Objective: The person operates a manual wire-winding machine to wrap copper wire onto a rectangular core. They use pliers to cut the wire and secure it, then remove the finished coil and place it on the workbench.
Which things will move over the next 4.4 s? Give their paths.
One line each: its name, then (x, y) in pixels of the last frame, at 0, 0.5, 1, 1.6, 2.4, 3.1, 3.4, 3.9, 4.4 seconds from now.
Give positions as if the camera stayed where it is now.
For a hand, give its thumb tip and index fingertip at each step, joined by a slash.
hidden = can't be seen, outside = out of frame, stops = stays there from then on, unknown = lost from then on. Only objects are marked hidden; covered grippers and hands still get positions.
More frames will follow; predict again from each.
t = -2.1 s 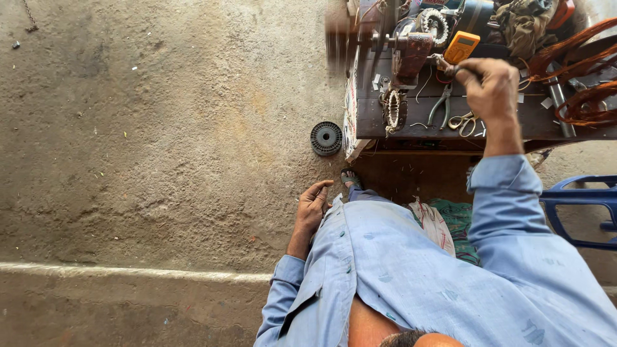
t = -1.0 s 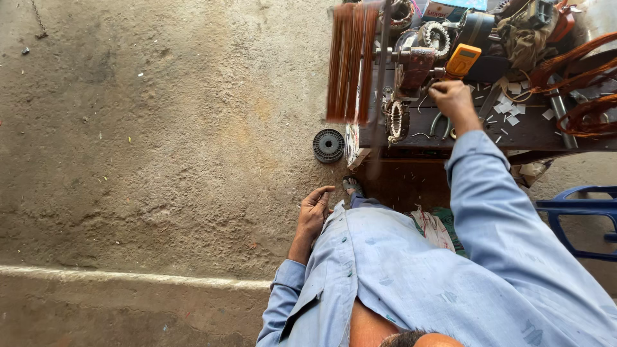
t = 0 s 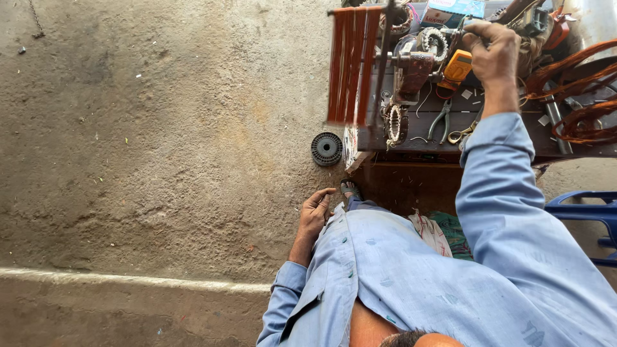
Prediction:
winding machine crank handle: (467, 34) (440, 65) (438, 118) (467, 38) (433, 98) (462, 68) (466, 24) (441, 74) (441, 119)
copper wire coil on winding frame: (353, 66) (352, 64) (352, 65) (353, 58) (351, 45) (348, 65) (348, 57) (345, 61) (348, 63)
right hand: (464, 26)/(460, 21) (425, 60)/(430, 54) (434, 120)/(434, 115) (465, 34)/(463, 28) (424, 97)/(423, 93) (464, 65)/(463, 60) (457, 12)/(457, 11) (431, 67)/(432, 68) (438, 122)/(440, 115)

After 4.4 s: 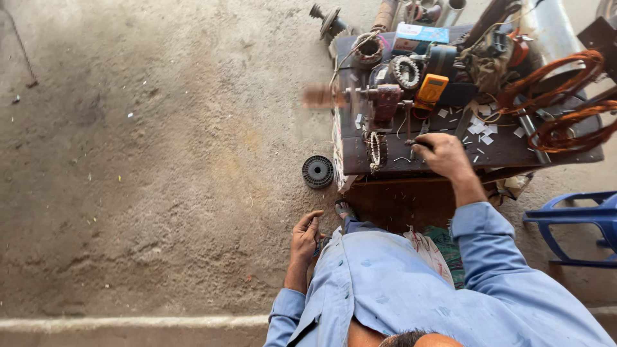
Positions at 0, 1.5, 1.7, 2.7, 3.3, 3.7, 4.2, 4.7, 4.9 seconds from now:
winding machine crank handle: (416, 143) (410, 134) (416, 143) (411, 78) (412, 141) (428, 117) (423, 60) (410, 100) (407, 119)
copper wire coil on winding frame: (323, 97) (326, 77) (326, 78) (325, 95) (324, 82) (325, 81) (322, 82) (327, 95) (326, 93)
right hand: (413, 146)/(415, 139) (400, 135)/(402, 130) (410, 145)/(412, 138) (399, 75)/(403, 70) (405, 142)/(407, 137) (428, 120)/(429, 116) (415, 59)/(417, 50) (399, 95)/(400, 89) (396, 116)/(399, 111)

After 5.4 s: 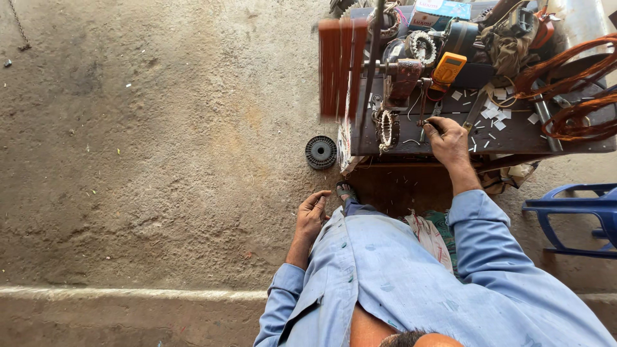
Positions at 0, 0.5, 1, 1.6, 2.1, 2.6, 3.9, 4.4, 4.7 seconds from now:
winding machine crank handle: (430, 123) (443, 108) (454, 70) (456, 52) (458, 46) stops
copper wire coil on winding frame: (341, 69) (341, 54) (341, 64) (339, 79) (341, 47) (339, 70) (341, 42) stops
left hand: (324, 198)/(330, 192) (323, 195)/(329, 189) (324, 190)/(330, 183) (322, 182)/(327, 174) (323, 162)/(329, 152) (320, 155)/(327, 148) (326, 152)/(332, 147) (333, 160)/(317, 143) (312, 175)/(296, 166)
right hand: (424, 125)/(428, 119) (442, 108)/(445, 101) (452, 70)/(457, 62) (452, 55)/(456, 45) (451, 47)/(456, 37) (448, 45)/(453, 37) (451, 47)/(453, 37) (457, 74)/(457, 70) (423, 100)/(417, 93)

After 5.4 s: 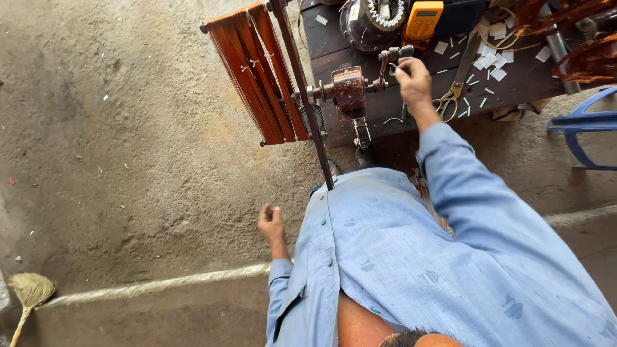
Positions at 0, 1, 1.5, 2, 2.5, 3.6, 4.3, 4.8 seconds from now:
piece of white string: (394, 67) (321, 125) (320, 99) (332, 109) (326, 112) (290, 49) (284, 42) (279, 45)
left hand: (276, 200)/(267, 195) (296, 143)/(300, 139) (215, 70)/(214, 47) (216, 59)/(237, 40) (202, 47)/(228, 31) (256, 93)/(259, 82) (252, 67)/(257, 65) (248, 77)/(254, 74)
right hand: (395, 65)/(393, 62) (296, 150)/(292, 142) (295, 125)/(299, 120) (309, 132)/(313, 127) (302, 134)/(305, 129) (271, 72)/(274, 68) (267, 62)/(268, 59) (265, 62)/(270, 61)

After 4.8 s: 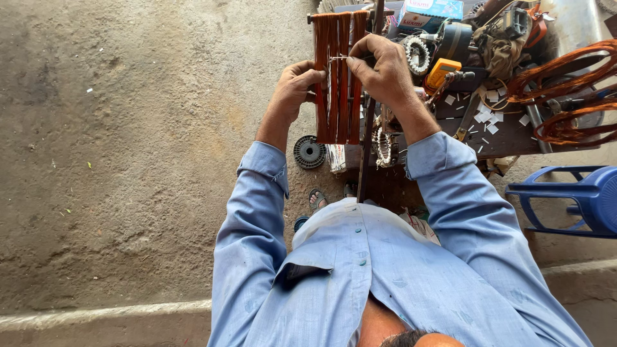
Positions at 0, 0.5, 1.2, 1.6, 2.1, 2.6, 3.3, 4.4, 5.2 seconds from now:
piece of white string: (338, 59) (337, 62) (331, 74) (330, 76) (329, 67) (318, 67) (317, 74) (321, 64) (326, 67)
left hand: (322, 72)/(326, 72) (328, 81)/(330, 74) (322, 75)/(329, 70) (300, 78)/(304, 79) (308, 60)/(317, 70) (328, 69)/(326, 65) (314, 75)/(308, 71) (311, 75)/(310, 77) (322, 68)/(317, 62)
right hand: (351, 58)/(354, 59) (347, 60)/(350, 60) (338, 72)/(342, 68) (343, 77)/(352, 74) (334, 66)/(336, 65) (321, 64)/(328, 65) (322, 76)/(323, 75) (341, 51)/(342, 54) (338, 65)/(333, 66)

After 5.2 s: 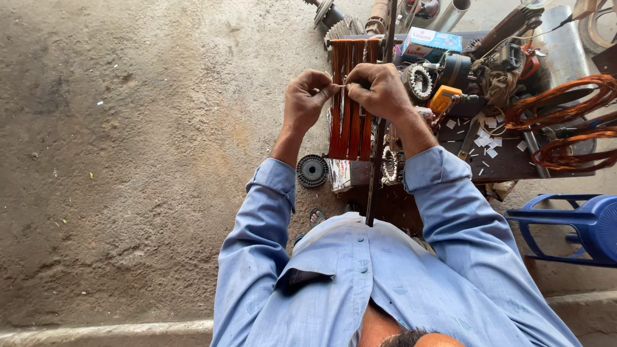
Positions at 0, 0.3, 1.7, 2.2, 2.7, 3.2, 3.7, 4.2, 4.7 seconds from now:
piece of white string: (341, 86) (340, 89) (337, 85) (337, 86) (336, 90) (332, 87) (334, 86) (326, 92) (327, 92)
large brass-handled scissors: (467, 146) (467, 146) (467, 146) (467, 146) (467, 146) (471, 151) (464, 167) (445, 167) (428, 179)
left hand: (338, 86)/(333, 81) (339, 92)/(339, 85) (334, 85)/(333, 86) (323, 92)/(321, 92) (333, 90)/(332, 90) (330, 89)/(328, 90) (334, 88)/(331, 89) (326, 87)/(321, 87) (326, 87)/(320, 88)
right hand: (352, 85)/(348, 85) (343, 80)/(336, 69) (342, 79)/(341, 75) (363, 74)/(362, 75) (431, 146)/(432, 141) (455, 160)/(469, 156) (448, 177)/(461, 180) (459, 195)/(434, 194) (444, 209)/(417, 200)

